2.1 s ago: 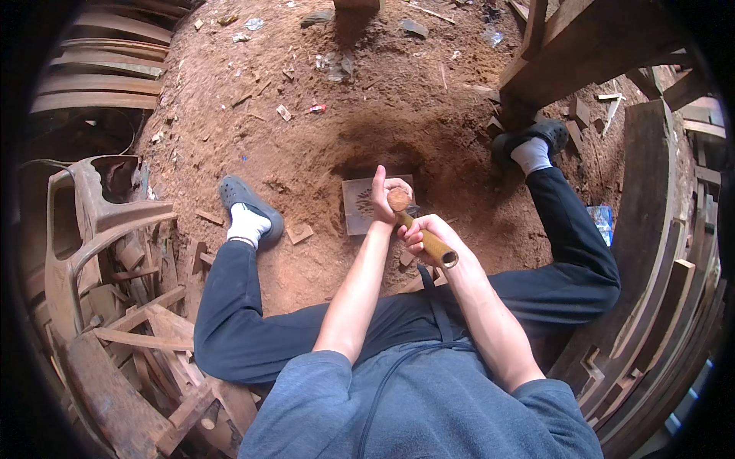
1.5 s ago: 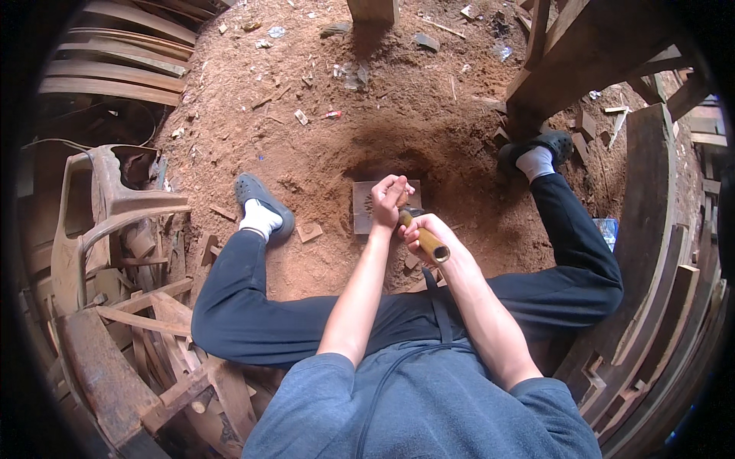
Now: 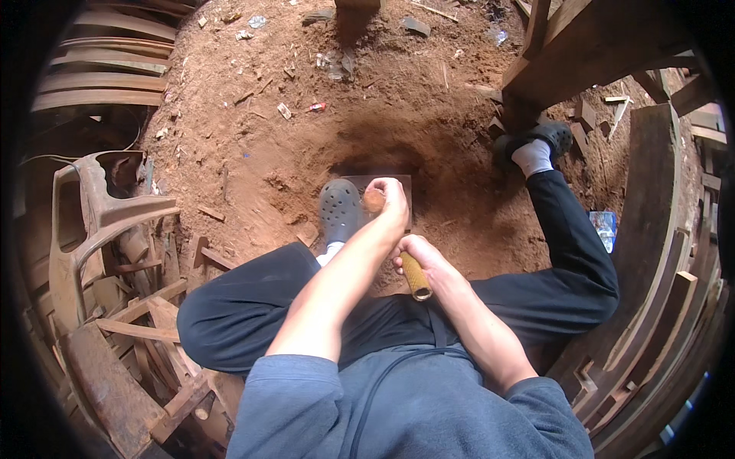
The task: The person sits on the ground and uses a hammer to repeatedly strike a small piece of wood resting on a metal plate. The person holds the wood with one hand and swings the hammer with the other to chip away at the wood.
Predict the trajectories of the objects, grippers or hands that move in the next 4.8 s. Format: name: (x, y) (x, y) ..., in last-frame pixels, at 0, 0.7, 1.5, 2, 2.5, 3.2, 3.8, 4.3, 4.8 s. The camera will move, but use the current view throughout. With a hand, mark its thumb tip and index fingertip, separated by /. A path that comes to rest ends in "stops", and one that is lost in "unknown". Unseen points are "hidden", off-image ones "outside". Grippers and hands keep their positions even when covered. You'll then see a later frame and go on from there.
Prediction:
hammer with yellow handle: (411, 270) (401, 235) (401, 233) (399, 231) (402, 227) (404, 229) (409, 226) stops
round wooden stick: (374, 200) (351, 204) (349, 198) (349, 206) (354, 200) (350, 204) (334, 202) (320, 197) (326, 223)
left hand: (370, 206)/(369, 198) (366, 202)/(362, 198) (366, 207)/(364, 201) (364, 200)/(359, 195) (361, 195)/(357, 186) (364, 215)/(353, 212) (327, 196)/(342, 181) (345, 187)/(331, 183) (346, 209)/(335, 205)
right hand: (393, 249)/(390, 246) (393, 252)/(391, 245) (393, 251)/(390, 243) (391, 248)/(387, 242) (394, 243)/(391, 236) (393, 234)/(389, 228) (402, 232)/(395, 228) stops

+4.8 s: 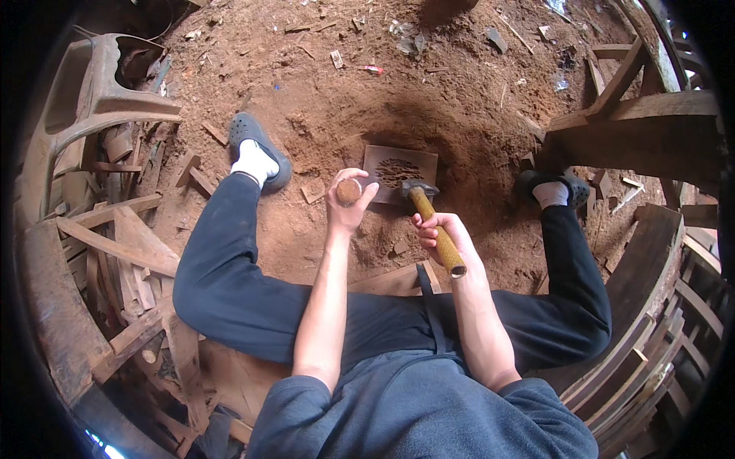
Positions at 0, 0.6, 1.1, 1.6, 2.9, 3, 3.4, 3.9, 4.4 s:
hammer with yellow handle: (431, 220) (432, 217) (433, 223) (449, 224) (448, 237) (473, 228) (594, 286) (654, 350) (658, 304)
round wooden stick: (348, 192) (357, 187) (360, 183) (382, 180) (402, 176) (403, 175) (407, 169) (414, 174) (417, 175)
left hand: (375, 186)/(364, 178) (379, 186)/(371, 175) (383, 185)/(376, 175) (400, 186)/(394, 176) (412, 182)/(405, 171) (413, 181)/(406, 170) (416, 174)/(409, 161) (421, 179)/(415, 168) (423, 180)/(416, 170)
right hand: (426, 225)/(419, 218) (427, 214)/(419, 211) (426, 223)/(420, 217) (437, 265)/(443, 233) (434, 283)/(445, 277) (452, 278)/(465, 273) (499, 261)/(510, 267) (574, 300)/(600, 316) (594, 288)/(610, 294)

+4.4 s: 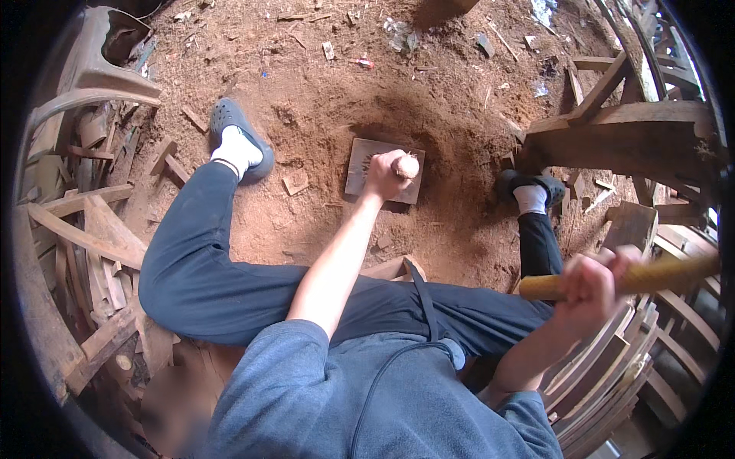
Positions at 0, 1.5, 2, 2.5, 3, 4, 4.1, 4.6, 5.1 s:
hammer with yellow handle: (649, 275) (425, 225) (417, 229) stops
round wooden stick: (405, 168) (410, 160) (418, 168) (396, 163) (388, 161) (355, 138) (359, 140) (375, 153) (379, 159)
left hand: (411, 173)/(405, 163) (424, 160)/(415, 153) (426, 161)/(419, 157) (413, 168)/(404, 158) (409, 172)/(398, 163) (386, 138)/(373, 136) (390, 140)/(377, 139) (401, 156)/(390, 153) (405, 164)/(394, 160)
right hand: (590, 265)/(604, 271) (411, 252)/(420, 247) (403, 246)/(413, 242) (405, 245)/(416, 242) (404, 243)/(406, 239) stops

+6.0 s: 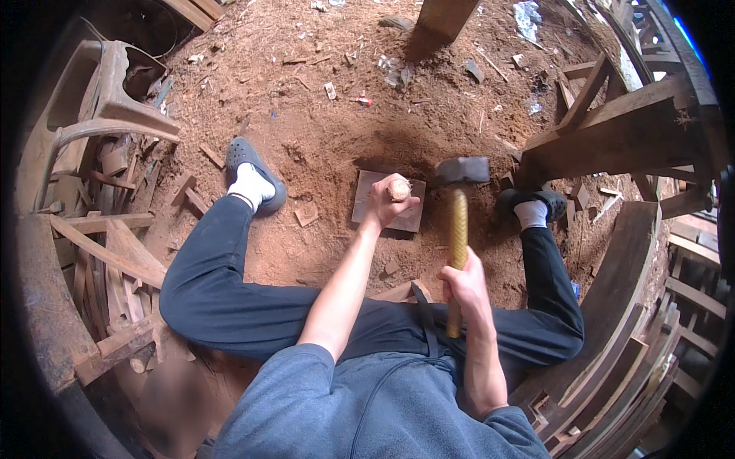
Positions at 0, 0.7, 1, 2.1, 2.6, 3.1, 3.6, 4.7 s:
hammer with yellow handle: (459, 229) (432, 231) (415, 234) (592, 210) (456, 219) (435, 228) (457, 228) (542, 255)
round wooden stick: (397, 189) (399, 198) (400, 197) (404, 194) (403, 196) (403, 193) (409, 191) (414, 190)
right hand: (442, 273)/(447, 258) (441, 278)/(446, 260) (416, 276)/(433, 260) (528, 254)/(542, 251) (459, 256)/(457, 242) (444, 262)/(446, 250) (451, 256)/(452, 239) (480, 245)/(485, 235)

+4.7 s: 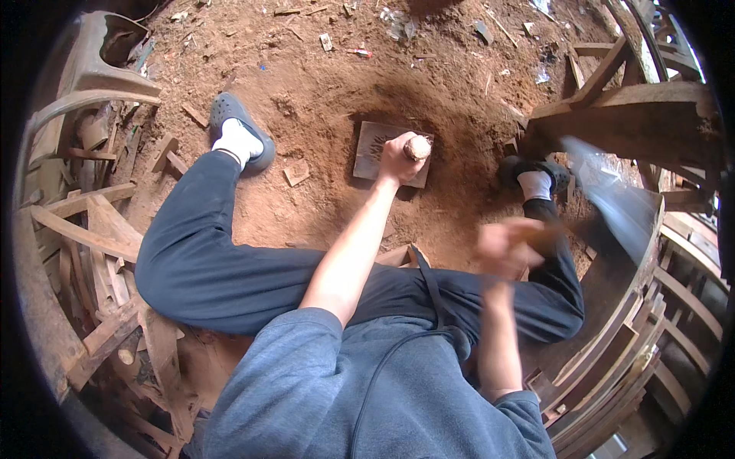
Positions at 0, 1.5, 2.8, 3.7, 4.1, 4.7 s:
hammer with yellow handle: (557, 233) (420, 226) (415, 221) (415, 219) (437, 202) (432, 193)
left hand: (427, 154)/(418, 144) (429, 153)/(425, 151) (428, 165)/(418, 159) (419, 164)/(412, 156) (424, 167)/(418, 159) (410, 168)/(408, 160)
right hand: (492, 215)/(499, 205) (406, 244)/(413, 241) (399, 236)/(407, 235) (399, 238)/(405, 234) (425, 199)/(426, 201) (420, 190)/(421, 191)

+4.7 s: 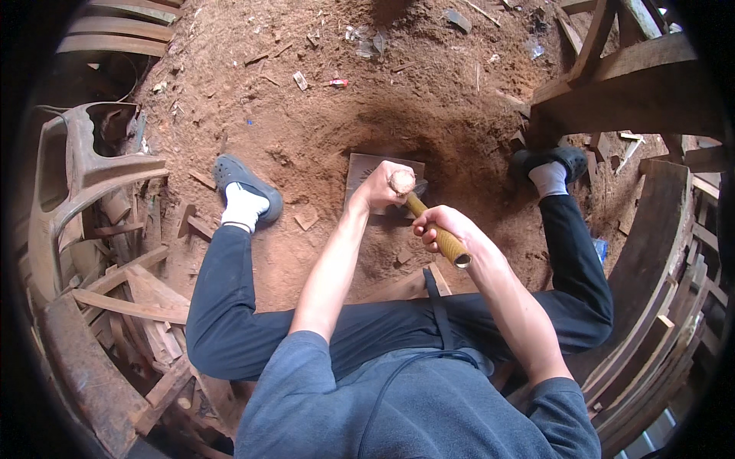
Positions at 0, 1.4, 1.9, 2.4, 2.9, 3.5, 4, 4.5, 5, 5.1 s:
round wooden stick: (401, 182) (404, 191) (406, 196) (406, 194) (401, 190) (407, 192) (395, 209) (397, 197) (413, 159) (411, 170)
left hand: (408, 198)/(404, 190) (412, 214)/(407, 200) (418, 200)/(413, 194) (430, 202)/(419, 200) (422, 194)/(413, 195) (423, 182)/(417, 190) (416, 206)/(406, 214) (417, 198)/(405, 189) (421, 158)/(416, 158) (421, 167)/(414, 166)
right hand: (419, 223)/(421, 222) (416, 222)/(414, 222) (419, 223)/(416, 226) (417, 224)/(414, 227) (415, 220)/(412, 221) (410, 214)/(409, 215) (401, 224)/(402, 218) (413, 239)/(414, 236) (419, 238)/(422, 233) (419, 237)/(421, 232)

